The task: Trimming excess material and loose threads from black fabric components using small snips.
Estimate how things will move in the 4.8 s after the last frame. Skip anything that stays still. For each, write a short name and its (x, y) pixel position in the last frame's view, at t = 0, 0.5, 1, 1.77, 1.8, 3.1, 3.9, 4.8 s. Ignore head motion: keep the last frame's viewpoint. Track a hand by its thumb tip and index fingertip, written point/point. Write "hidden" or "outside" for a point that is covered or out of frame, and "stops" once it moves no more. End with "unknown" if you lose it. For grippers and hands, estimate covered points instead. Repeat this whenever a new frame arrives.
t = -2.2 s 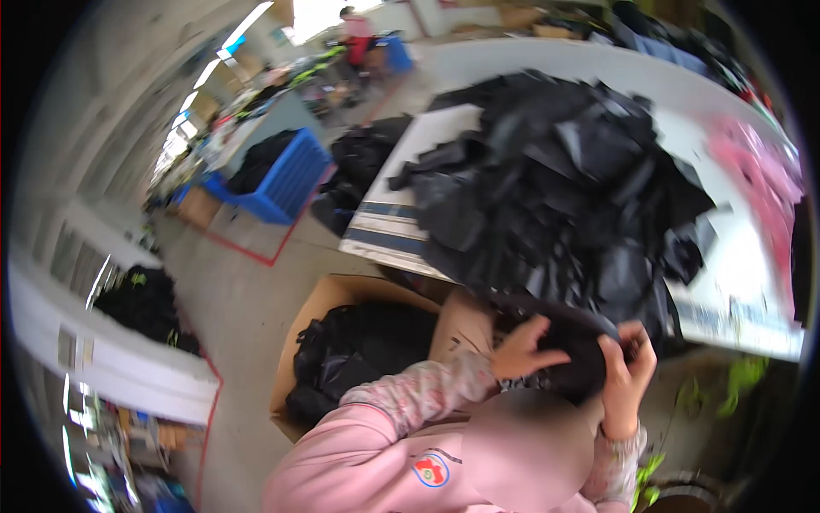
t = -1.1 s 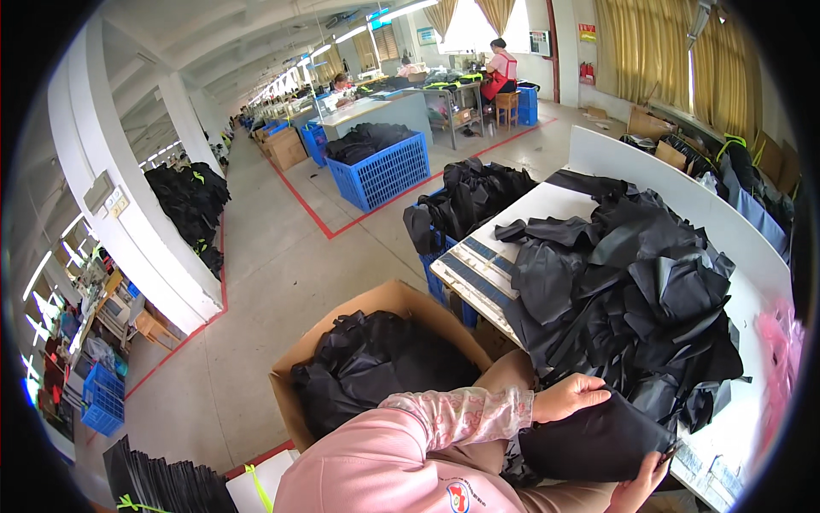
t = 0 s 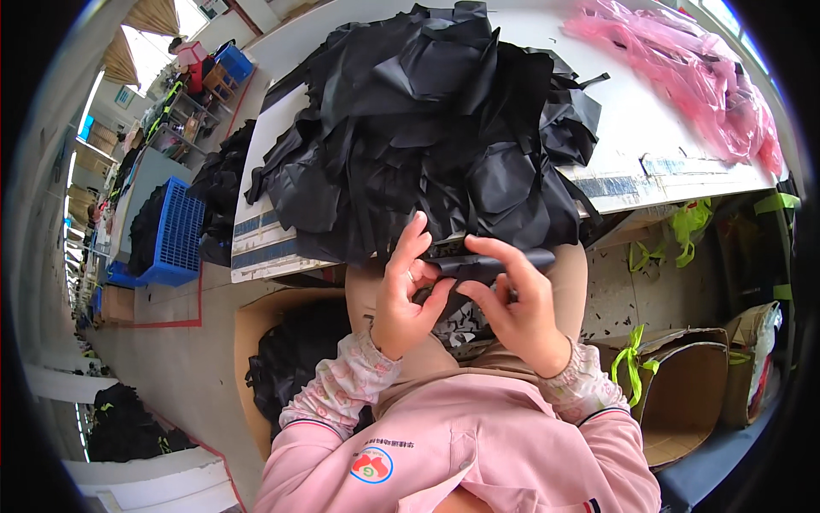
small metal thread snips: (510, 292) (510, 282) (509, 281) (506, 257) (502, 259) (474, 291) (492, 293) (499, 312)
black fabric piece: (487, 267) (497, 260) (463, 288) (459, 318) (462, 318) (456, 275) (465, 292) (473, 327)
left hand: (448, 286)/(425, 235) (448, 287)/(456, 272) (457, 283)/(460, 268) (467, 316)/(471, 296) (467, 317)/(471, 298) (459, 295)/(457, 284) (459, 307)/(464, 293) (459, 331)/(465, 321)
right hand: (476, 283)/(486, 245) (479, 283)/(487, 272) (480, 287)/(488, 279) (478, 287)/(474, 273) (475, 289)/(471, 275) (460, 308)/(481, 304) (485, 313)/(504, 313) (493, 336)/(512, 319)

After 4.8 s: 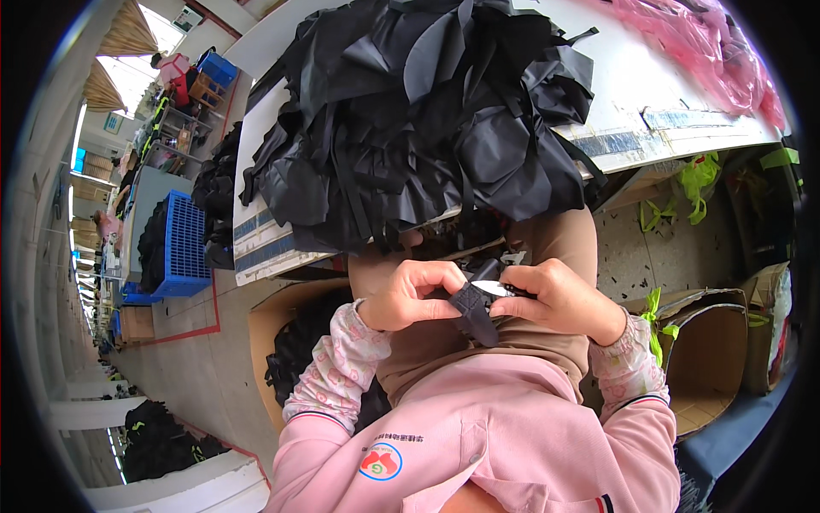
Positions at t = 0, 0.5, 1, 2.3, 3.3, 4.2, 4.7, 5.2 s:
small metal thread snips: (500, 290) (490, 319) (482, 328) (487, 282) (484, 289) (516, 269) (488, 274) (506, 272)
black fabric piece: (474, 308) (470, 339) (470, 347) (470, 298) (467, 299) (396, 326) hidden hidden
left hand: (459, 313)/(465, 302) (450, 334)/(458, 333) (449, 343)/(455, 342) (466, 291)/(470, 280) (460, 295)/(466, 283) (347, 364)/(344, 355) (335, 180)/(320, 173) (313, 192)/(312, 198)
right hand: (496, 316)/(516, 296) (490, 348)/(502, 318) (487, 352)/(499, 324) (480, 312)/(501, 286) (479, 313)/(506, 295) (509, 288)/(531, 275) (488, 291)/(503, 274) (506, 288)/(518, 276)

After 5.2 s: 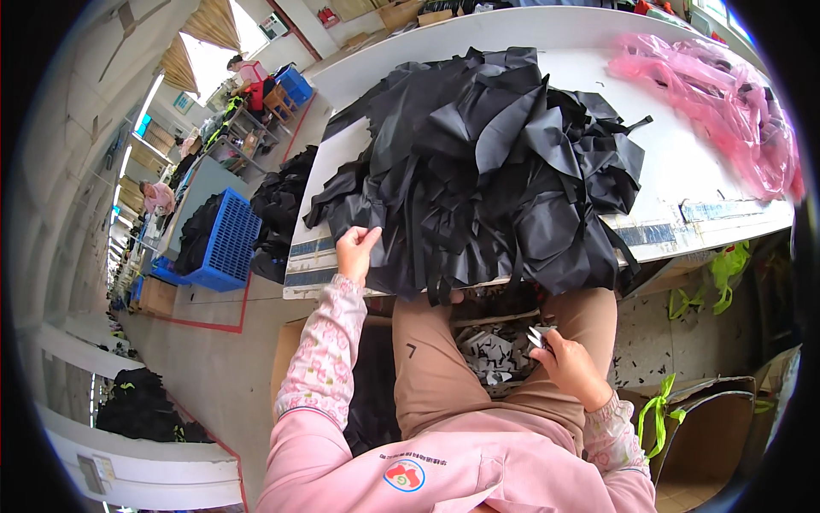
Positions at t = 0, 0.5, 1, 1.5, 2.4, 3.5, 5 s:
small metal thread snips: (539, 340) (557, 334) (632, 393) (606, 292) (639, 287) (575, 332) (546, 318)
black fabric piece: (355, 209) (429, 271) (506, 396) (526, 342) (569, 272) (542, 332) (520, 317)
left hand: (381, 231)/(378, 237) (521, 351)/(534, 334) (536, 391)/(560, 375) (554, 296)/(552, 281) (527, 299)/(513, 272) (522, 328)/(525, 320) (514, 322)/(516, 312)
right hand: (536, 354)/(548, 345) (534, 342)/(536, 327) (616, 394)/(605, 396) (603, 296)/(588, 278) (611, 282)/(628, 263) (541, 337)/(556, 331) (542, 333)/(541, 329)

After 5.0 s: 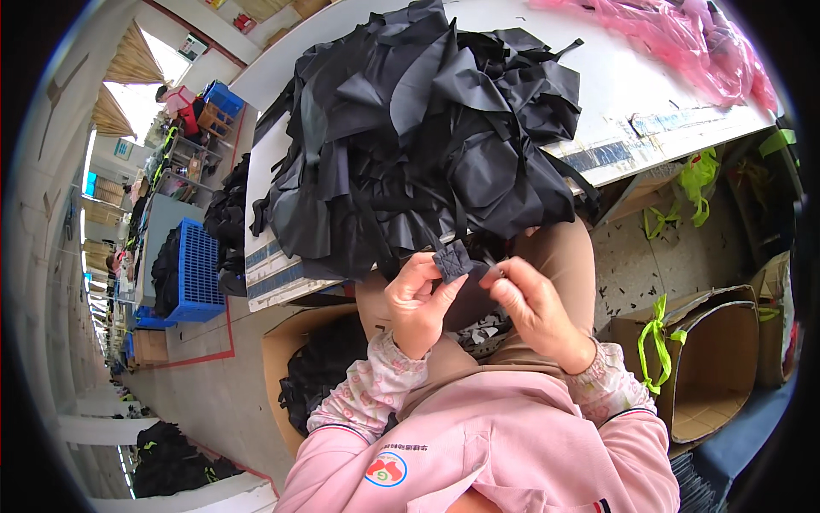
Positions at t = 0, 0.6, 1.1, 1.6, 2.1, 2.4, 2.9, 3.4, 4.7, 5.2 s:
small metal thread snips: (495, 269) (474, 284) (482, 284) (492, 281) (502, 289) (499, 295) (502, 301) (502, 325) (487, 347) (502, 309)
black fabric piece: (459, 276) (455, 270) (457, 272) (468, 281) (472, 304) (477, 311) (478, 322) (474, 350) (472, 371) (479, 314)
left hand: (461, 281)/(459, 270) (463, 284)/(461, 276) (465, 288)/(462, 278) (470, 297)/(469, 288) (469, 307)/(473, 292) (473, 314)/(478, 303) (478, 326)/(483, 316) (459, 344)/(466, 340) (461, 367)/(464, 364) (474, 310)/(479, 302)
right hand: (493, 286)/(494, 282) (462, 305)/(478, 296) (469, 301)/(485, 294) (479, 299)/(496, 297) (494, 315)/(511, 301) (494, 320)/(517, 303) (498, 322)/(524, 308) (506, 353)/(521, 329) (494, 372)/(501, 348) (496, 337)/(518, 316)

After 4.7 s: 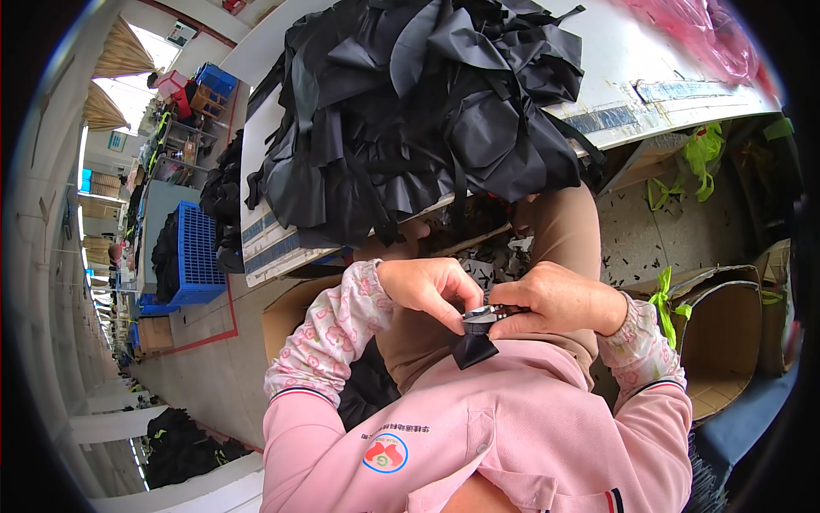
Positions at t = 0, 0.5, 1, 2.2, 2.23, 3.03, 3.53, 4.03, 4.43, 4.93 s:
small metal thread snips: (491, 313) (506, 272) (501, 270) (509, 238) (506, 238) (489, 257) (604, 241) (564, 220) (610, 174) (552, 245)
black fabric piece: (475, 339) (482, 277) (479, 268) (351, 360) (351, 360) hidden hidden hidden hidden hidden
black fabric piece: hidden hidden hidden (300, 194) (300, 194) (357, 246) (506, 287) (500, 217) (506, 209) (497, 229)
left hand: (464, 334)/(466, 332) (476, 273)/(481, 265) (478, 275)/(481, 267) (352, 313)/(346, 307) (349, 279)/(342, 274) (455, 263)/(466, 251) (511, 295)/(518, 238) (468, 220)/(478, 207) (460, 223)/(432, 166) (467, 233)/(463, 194)
right hand: (499, 339)/(505, 313) (500, 302)/(523, 280) (492, 295)/(516, 278) (507, 257)/(522, 239) (504, 257)/(517, 238) (457, 283)/(463, 236) (574, 250)/(562, 243) (528, 234)/(532, 194) (569, 186)/(583, 141) (512, 236)/(519, 186)

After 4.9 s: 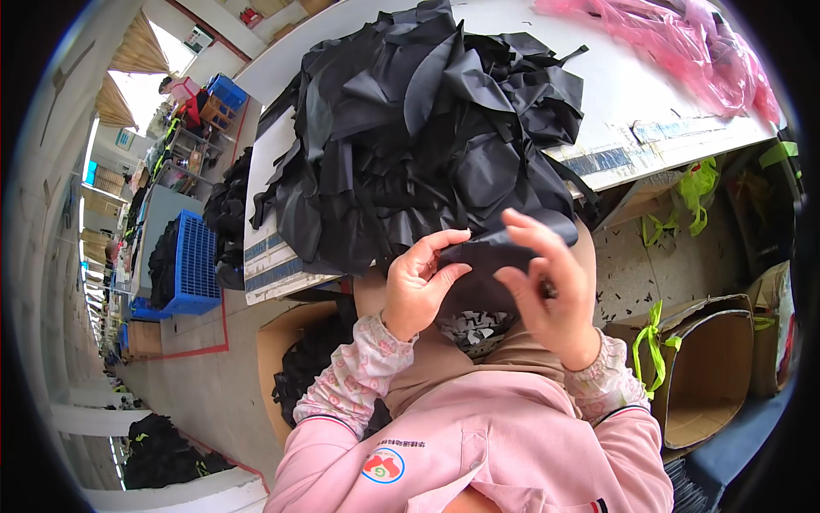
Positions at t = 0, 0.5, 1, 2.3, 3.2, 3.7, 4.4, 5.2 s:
small metal thread snips: (545, 285) (516, 265) (511, 263) (520, 255) (483, 293) (479, 293) (490, 291) (497, 295)
black fabric piece: (493, 267) (477, 280) (482, 307) (485, 304) (456, 278) (459, 271) (464, 279) (468, 291)
left hand: (467, 270)/(465, 234) (464, 277)/(462, 253) (464, 271)/(465, 260) (470, 302)/(471, 291) (454, 281)/(451, 273) (458, 292)/(456, 281) (464, 295)/(461, 288) (465, 299)/(473, 284)
right hand: (508, 276)/(517, 230) (488, 266)/(496, 254) (486, 280)/(493, 272) (487, 280)/(493, 275) (480, 310)/(482, 318) (468, 309)/(487, 303) (473, 307)/(490, 304) (489, 319)/(510, 296)

